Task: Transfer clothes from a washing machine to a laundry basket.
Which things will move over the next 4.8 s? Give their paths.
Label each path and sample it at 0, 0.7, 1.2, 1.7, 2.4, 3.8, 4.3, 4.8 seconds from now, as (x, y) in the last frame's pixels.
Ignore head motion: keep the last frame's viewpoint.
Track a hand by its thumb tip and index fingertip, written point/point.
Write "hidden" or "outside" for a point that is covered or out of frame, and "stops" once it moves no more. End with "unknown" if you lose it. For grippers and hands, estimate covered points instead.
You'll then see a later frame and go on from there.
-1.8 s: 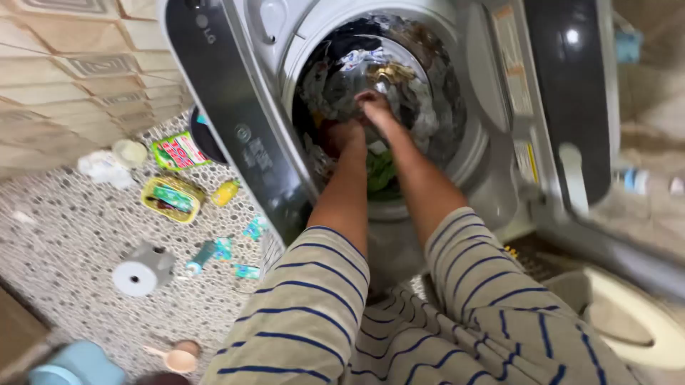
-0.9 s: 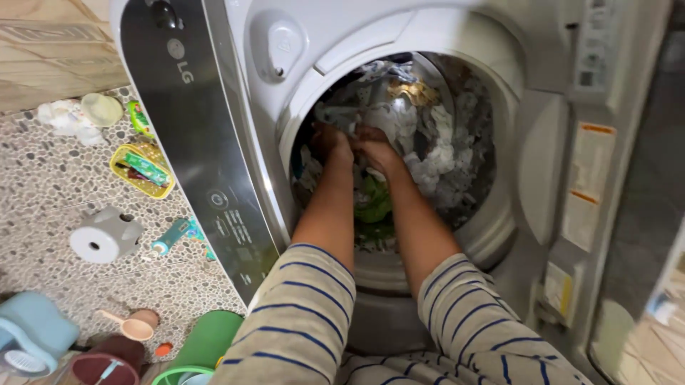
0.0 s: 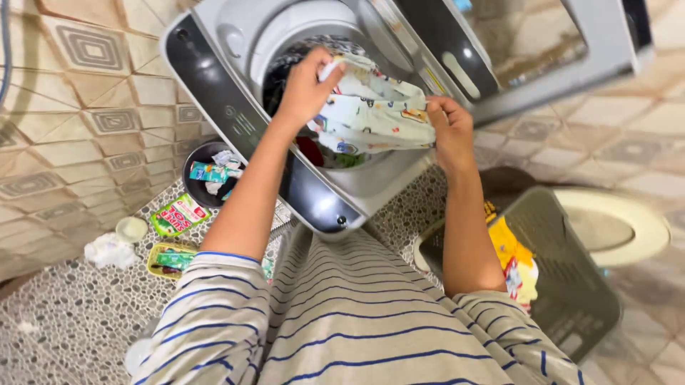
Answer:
pale blue cartoon-print garment: (369, 110) (571, 195) outside outside stops
gray polka-dot garment: hidden hidden hidden hidden hidden (280, 110) (390, 116) (564, 197)
left hand: (345, 70)/(334, 77) (521, 154)/(527, 140) (596, 204)/(623, 176) (520, 204)/(522, 179) (333, 105)/(333, 99) (240, 130)/(269, 123) (370, 106)/(378, 93) (533, 197)/(534, 171)
right hand: (431, 106)/(422, 100) (525, 194)/(529, 182) (607, 284)/(605, 276) (550, 257)/(559, 255) (371, 114)/(368, 108) (301, 95)/(296, 93) (421, 120)/(415, 113) (627, 180)/(607, 157)

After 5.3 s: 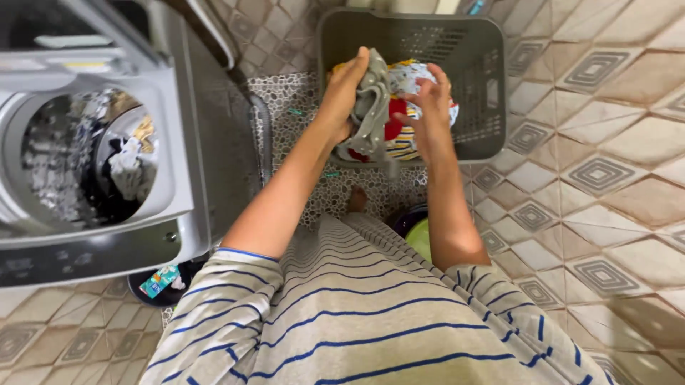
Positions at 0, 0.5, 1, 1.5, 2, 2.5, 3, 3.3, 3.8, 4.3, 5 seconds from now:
gray polka-dot garment: (371, 105) (392, 100) (434, 118) (445, 127) (443, 96) stops
cream garment with blue prints: hidden hidden hidden hidden hidden hidden hidden hidden (192, 212) (139, 222) (194, 194)
left hand: (362, 52)/(380, 62) (354, 60)/(377, 17) (380, 72)/(368, 74) (425, 122)/(423, 104) (382, 56)/(365, 21) (245, 186)/(227, 172) (180, 203)/(179, 204) (185, 208)/(197, 213) (196, 229)/(191, 250) (164, 212)/(175, 202) (158, 175)/(182, 175)
right hand: (424, 86)/(427, 75) (436, 118)/(434, 92) (468, 117)/(463, 97) (475, 102)/(475, 89) (461, 67)/(468, 57) (306, 163)/(300, 154) (172, 206)/(171, 206) (208, 208)/(206, 206) (213, 210)/(209, 205) (174, 239)/(171, 234) (256, 131)/(251, 126)

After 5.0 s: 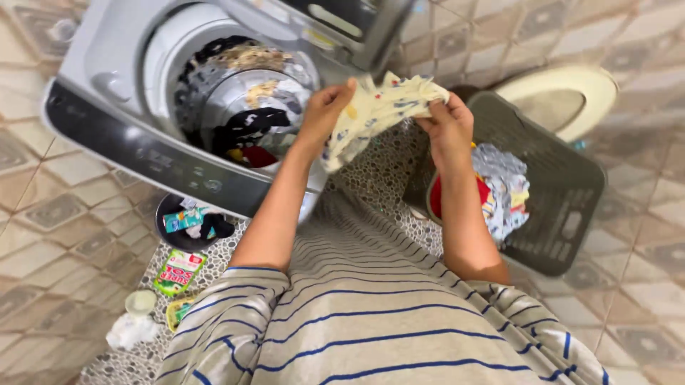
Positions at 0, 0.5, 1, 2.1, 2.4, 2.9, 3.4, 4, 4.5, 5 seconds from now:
cream garment with blue prints: (380, 110) (566, 142) (558, 173) (533, 192) (533, 192) (533, 192) (533, 192) (533, 192) (533, 192) hidden
black shirt with white lettering: (248, 126) (248, 126) (248, 126) (248, 126) (248, 126) (248, 126) (250, 145) (308, 84) (513, 79) (645, 145)
left hand: (352, 85)/(356, 96) (488, 121)/(484, 111) (540, 126)/(536, 127) (416, 119)/(414, 107) (284, 121)/(289, 118) (289, 161)/(296, 166) (279, 162)/(294, 170) (273, 82)/(307, 79) (443, 44)/(431, 58) (605, 129)/(588, 129)
right hand: (433, 95)/(429, 90) (643, 143)/(638, 138) (601, 215)/(596, 215) (448, 124)/(449, 109) (300, 102)/(296, 96) (285, 153)/(282, 141) (281, 166)/(287, 163) (340, 89)/(336, 78) (550, 92)/(540, 78) (625, 156)/(635, 142)

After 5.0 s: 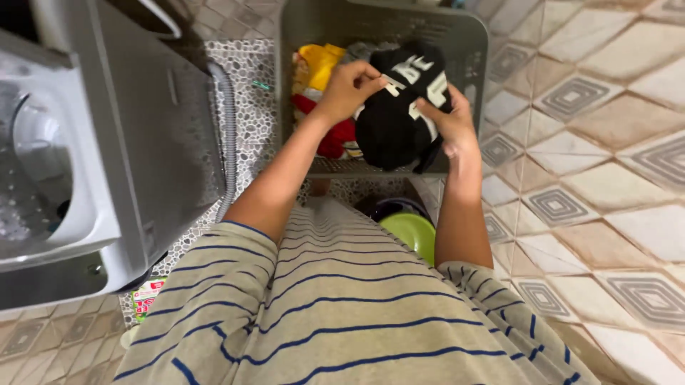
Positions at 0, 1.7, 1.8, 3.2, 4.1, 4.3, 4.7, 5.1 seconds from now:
black shirt with white lettering: (401, 105) hidden hidden (407, 165) stops
lime green printed shirt: (157, 224) (157, 224) (182, 236) (12, 272) (392, 101) (397, 103) (394, 175) (394, 175)
left hand: (386, 87)/(379, 88) (160, 190)/(166, 191) (163, 190)/(173, 195) (106, 218)/(80, 186) (344, 95)/(326, 61) (358, 110)/(344, 91) (328, 112)/(316, 99) (196, 183)/(208, 157)
right hand: (417, 103)/(423, 83) (176, 174)/(176, 175) (205, 173)/(204, 173) (150, 200)/(146, 192) (467, 85)/(457, 84) (450, 102)/(454, 98) (428, 112)/(443, 96) (289, 143)/(288, 125)

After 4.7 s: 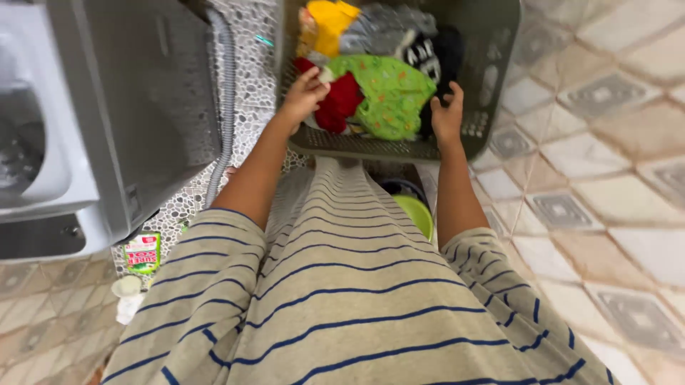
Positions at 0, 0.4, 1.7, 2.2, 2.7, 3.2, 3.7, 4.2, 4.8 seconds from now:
small white garment: hidden hidden (162, 194) (42, 219) (213, 150) (364, 100) (329, 156) stops
left hand: (328, 85)/(317, 69) (177, 149)/(192, 122) (172, 212)/(187, 214) outside/(14, 185) (209, 147)/(208, 128) (336, 99)/(312, 45) (242, 173)/(247, 145) (90, 197)/(106, 189) (199, 200)/(206, 205)
right hand: (434, 96)/(453, 79) (283, 115)/(283, 96) (180, 192)/(182, 184) (108, 199)/(121, 200) (251, 170)/(255, 147) (378, 125)/(389, 113) (302, 170)/(303, 156) (89, 194)/(95, 193) (210, 195)/(206, 189)

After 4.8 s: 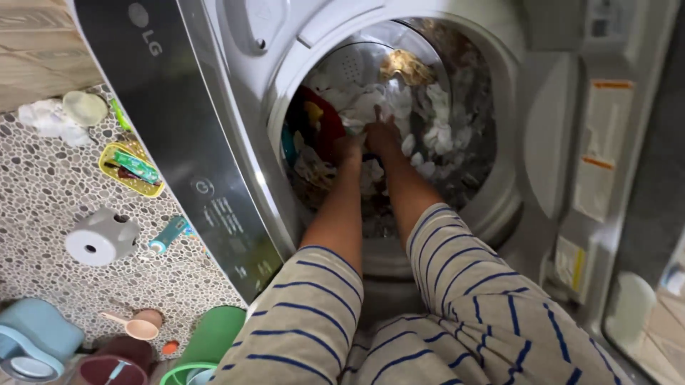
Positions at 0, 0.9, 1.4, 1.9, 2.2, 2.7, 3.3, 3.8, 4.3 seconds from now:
white tank top: (369, 115) (498, 270) outside outside (571, 336) stops
small off-white garment: hidden hidden hidden hidden hidden hidden (386, 129) (386, 141) outside
left hand: (353, 134)/(355, 147) (510, 235)/(521, 235) outside (629, 356)/(661, 346) (616, 353)/(635, 323) (545, 278)/(548, 263) (383, 144)/(367, 146) (365, 142)/(372, 148) outside/(590, 344)
right hand: (369, 144)/(366, 130) (543, 332)/(509, 287) outside outside (547, 333)/(562, 333) (549, 304)/(544, 295) (387, 142)/(388, 131) (394, 158)/(399, 148) outside/(632, 380)

